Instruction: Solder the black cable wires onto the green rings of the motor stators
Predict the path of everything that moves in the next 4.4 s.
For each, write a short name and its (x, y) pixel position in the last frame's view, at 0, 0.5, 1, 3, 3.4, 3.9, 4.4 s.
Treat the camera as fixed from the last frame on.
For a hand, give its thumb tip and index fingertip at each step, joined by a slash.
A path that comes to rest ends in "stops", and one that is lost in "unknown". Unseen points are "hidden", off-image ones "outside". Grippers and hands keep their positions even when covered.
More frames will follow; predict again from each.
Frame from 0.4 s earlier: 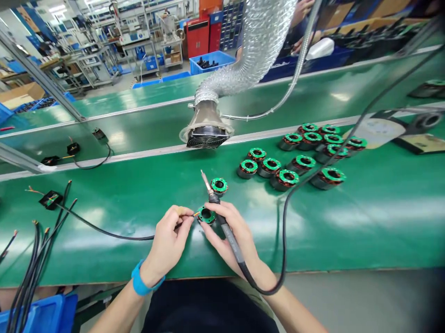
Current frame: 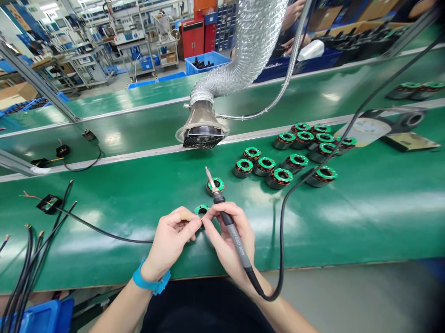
black cable with junction box: (108, 234) (101, 245) (96, 255) (98, 254) (95, 253) (94, 253) (93, 250)
soldering iron: (232, 231) (227, 236) (238, 244) (268, 280) (265, 284) (272, 281) (268, 269)
motor stator with green ring: (202, 214) (202, 214) (202, 214) (197, 225) stops
left hand: (203, 220)/(202, 227) (199, 225)/(199, 232) (195, 234)/(196, 243) (196, 225)/(196, 230) stops
right hand: (205, 218)/(212, 210) (206, 224)/(208, 215) (213, 232)/(214, 221) (248, 258)/(231, 256) (248, 263)/(232, 259) (255, 259)/(237, 256) (249, 250)/(233, 248)

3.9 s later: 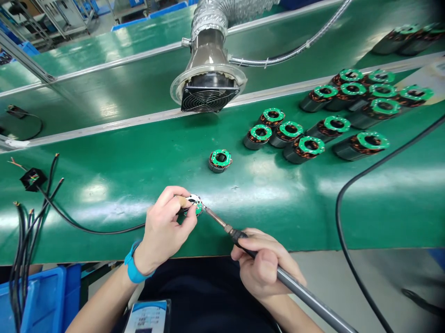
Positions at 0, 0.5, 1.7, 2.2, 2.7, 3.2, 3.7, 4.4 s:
black cable with junction box: (88, 230) (87, 228) (91, 225) (90, 229) (90, 227) (90, 228) (86, 230) (69, 235)
soldering iron: (280, 274) (276, 259) (275, 252) (292, 244) (279, 259) hidden hidden (246, 181)
motor stator with green ring: (194, 206) (195, 206) (196, 205) (197, 207) (197, 205) (197, 206) (196, 208) (173, 183)
left hand: (192, 207)/(191, 213) (191, 205)/(192, 212) (190, 205)/(192, 213) (190, 206)/(190, 214) (191, 205)/(190, 215) (191, 205)/(191, 214) (190, 205)/(190, 216) (181, 188)/(175, 176)
right hand: (260, 247)/(239, 243) (253, 236)/(233, 233) (249, 227)/(232, 230) (264, 217)/(243, 224) (252, 233)/(235, 236) unknown

